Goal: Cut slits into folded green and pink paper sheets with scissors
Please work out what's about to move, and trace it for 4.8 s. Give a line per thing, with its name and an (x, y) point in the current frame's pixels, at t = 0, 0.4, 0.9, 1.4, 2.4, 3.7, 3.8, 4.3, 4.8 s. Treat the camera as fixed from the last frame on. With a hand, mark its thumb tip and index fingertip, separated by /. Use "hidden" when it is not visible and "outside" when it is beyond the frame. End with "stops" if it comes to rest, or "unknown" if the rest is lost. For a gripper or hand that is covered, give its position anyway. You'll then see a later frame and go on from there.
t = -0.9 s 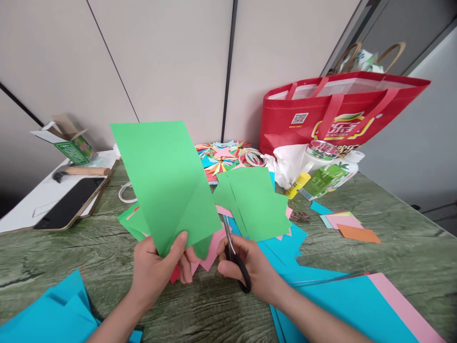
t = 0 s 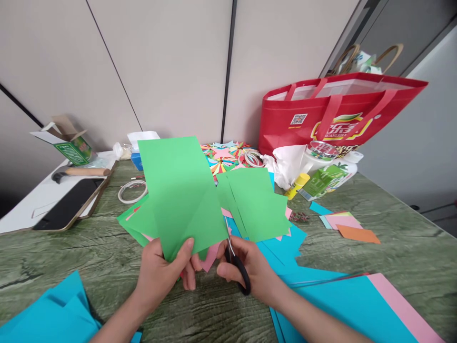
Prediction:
black-handled scissors: (233, 257) (233, 257) (233, 258) (232, 258) (233, 258) (235, 256) (235, 256) (235, 257) (242, 263)
folded green paper sheet: (182, 195) (180, 194) (179, 192) (181, 196) (188, 202) (193, 200) (193, 201) (194, 202) (201, 207)
left hand: (196, 242)/(199, 271) (195, 242)/(199, 269) (194, 243)/(197, 271) (194, 243)/(197, 271) (198, 245)/(198, 272) (200, 247)/(197, 275) (200, 247)/(197, 275) (201, 248)/(196, 274) (207, 252)/(202, 271)
right hand: (218, 270)/(221, 264) (217, 273)/(220, 261) (215, 272)/(221, 264) (213, 274)/(218, 262) (215, 270)/(216, 260) (216, 267)/(217, 257) (215, 266)/(218, 258) (214, 265)/(220, 262) (215, 267)/(220, 249)

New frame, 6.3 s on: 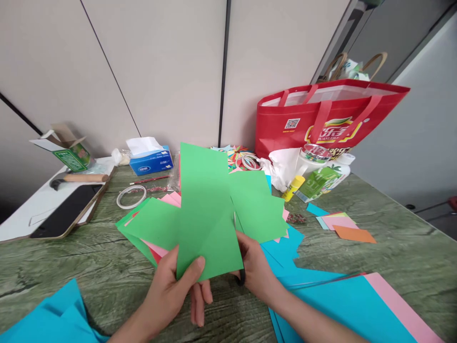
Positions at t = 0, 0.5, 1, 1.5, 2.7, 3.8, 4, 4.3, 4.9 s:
black-handled scissors: (242, 272) (244, 271) (243, 273) (245, 271) (255, 226) (242, 213) stops
folded green paper sheet: (208, 212) (207, 212) (207, 212) (206, 213) (197, 210) (214, 218) (215, 217) (213, 219) (219, 218)
left hand: (207, 259)/(203, 275) (208, 259)/(204, 274) (207, 259)/(202, 272) (208, 261)/(201, 273) (199, 257)/(201, 277) (214, 263)/(213, 282) (216, 263)/(214, 285) (214, 264)/(213, 286) (212, 264)/(211, 274)
right hand: (215, 258)/(215, 245) (220, 243)/(216, 246) (213, 267)/(218, 246) (230, 234)/(226, 251) (241, 221)/(243, 227) (224, 249)/(221, 227) (224, 245)/(222, 229) (223, 252)/(220, 228) (227, 245)/(223, 235)

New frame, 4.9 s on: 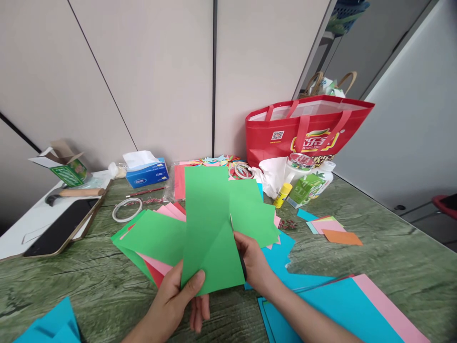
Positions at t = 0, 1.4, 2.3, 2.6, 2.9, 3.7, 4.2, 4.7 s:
black-handled scissors: (232, 224) hidden (235, 244) (232, 247) (243, 237) (240, 241) (235, 252) (238, 247)
folded green paper sheet: (211, 229) hidden (233, 209) stops
folded green paper sheet: (158, 237) (160, 242) (167, 258) (169, 263) (192, 239) (198, 239) (202, 264) (202, 256)
left hand: (206, 274)/(206, 284) (198, 273)/(190, 234) (197, 299)/(207, 295) (203, 321)/(213, 315) (200, 294)/(183, 265) (192, 272)/(197, 234) (205, 273)/(202, 233) (198, 279)/(209, 252)

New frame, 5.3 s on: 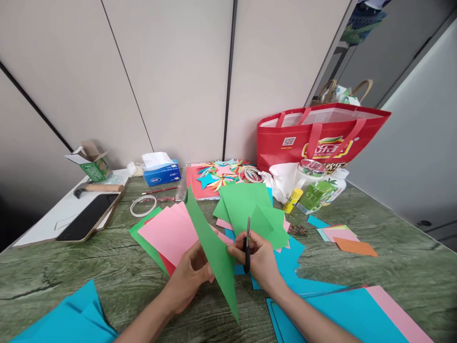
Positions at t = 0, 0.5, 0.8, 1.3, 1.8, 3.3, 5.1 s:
black-handled scissors: (247, 246) (257, 234) (266, 230) (274, 226) (274, 226) (234, 266) (235, 265)
folded green paper sheet: (216, 250) (213, 225) (208, 221) (210, 211) (205, 204) (200, 195) (204, 198)
left hand: (217, 264)/(222, 248) (212, 257)/(215, 242) (197, 237)/(204, 232) (190, 228)/(193, 223) (188, 226)/(188, 224) (184, 233)/(184, 246) (186, 239)/(185, 253)
right hand: (228, 249)/(238, 245) (240, 235)/(247, 232) (250, 227)/(257, 225) (258, 221)/(268, 222) (258, 221)/(263, 217) (227, 286)/(223, 266) (222, 283)/(223, 267)

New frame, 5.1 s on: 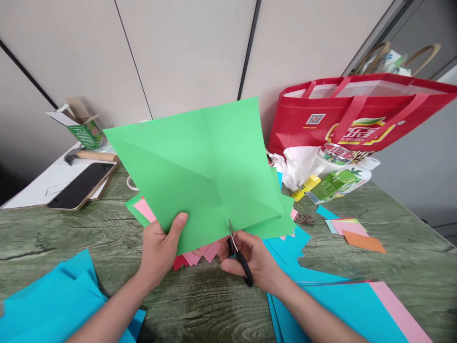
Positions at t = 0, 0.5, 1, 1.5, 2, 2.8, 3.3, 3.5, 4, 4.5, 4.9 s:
black-handled scissors: (236, 252) (237, 253) (236, 251) (236, 250) (237, 251) (237, 250) (237, 250) (237, 249) (240, 252) (237, 259) (262, 217)
folded green paper sheet: (207, 176) (210, 176) (209, 177) (209, 177) (220, 185) (220, 185) (219, 185) (219, 185) (198, 198) (185, 187) (208, 218)
left hand: (183, 220)/(182, 234) (185, 219)/(183, 234) (185, 218)/(182, 233) (184, 219)/(184, 231) (191, 220)/(192, 231) (192, 219)/(192, 227) (191, 220)/(192, 227) (191, 220)/(192, 225) (194, 221)/(195, 225) (182, 211)/(183, 202) (190, 242)/(200, 219)
right hand: (221, 269)/(223, 252) (220, 268)/(221, 251) (220, 265)/(222, 253) (218, 262)/(224, 255) (221, 264)/(225, 255) (220, 258)/(228, 258) (220, 258)/(229, 256) (219, 259)/(228, 257) (225, 261)/(220, 226) (238, 290)/(227, 270) (259, 219)/(252, 210)

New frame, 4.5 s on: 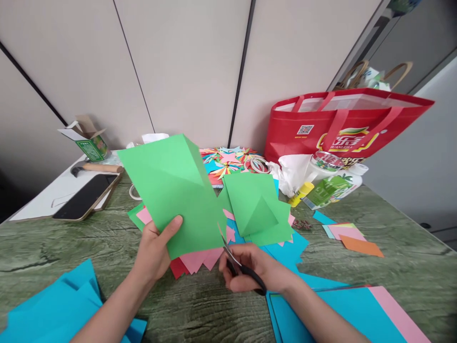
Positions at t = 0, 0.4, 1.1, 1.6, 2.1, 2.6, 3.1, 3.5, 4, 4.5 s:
black-handled scissors: (236, 264) (258, 222) (274, 217) (236, 253) (237, 256) (234, 255) (236, 254) (240, 256) stops
folded green paper sheet: (186, 195) (208, 224) (218, 216) (201, 192) (197, 192) (197, 193) (209, 198) (214, 202) stops
left hand: (183, 218)/(184, 209) (191, 247)/(200, 226) (191, 223)/(195, 220) (179, 211)/(177, 206) (178, 208)/(176, 204) (177, 210)/(176, 205) (184, 218)/(183, 213) (188, 222)/(188, 219) stops
right hand: (237, 292)/(226, 275) (256, 224)/(249, 216) (256, 217)/(265, 214) (230, 271)/(220, 235) (232, 275)/(216, 239) (227, 269)/(219, 258) (225, 268)/(221, 266) (223, 264)/(218, 254) (221, 265)/(221, 261) (220, 263)/(219, 264)

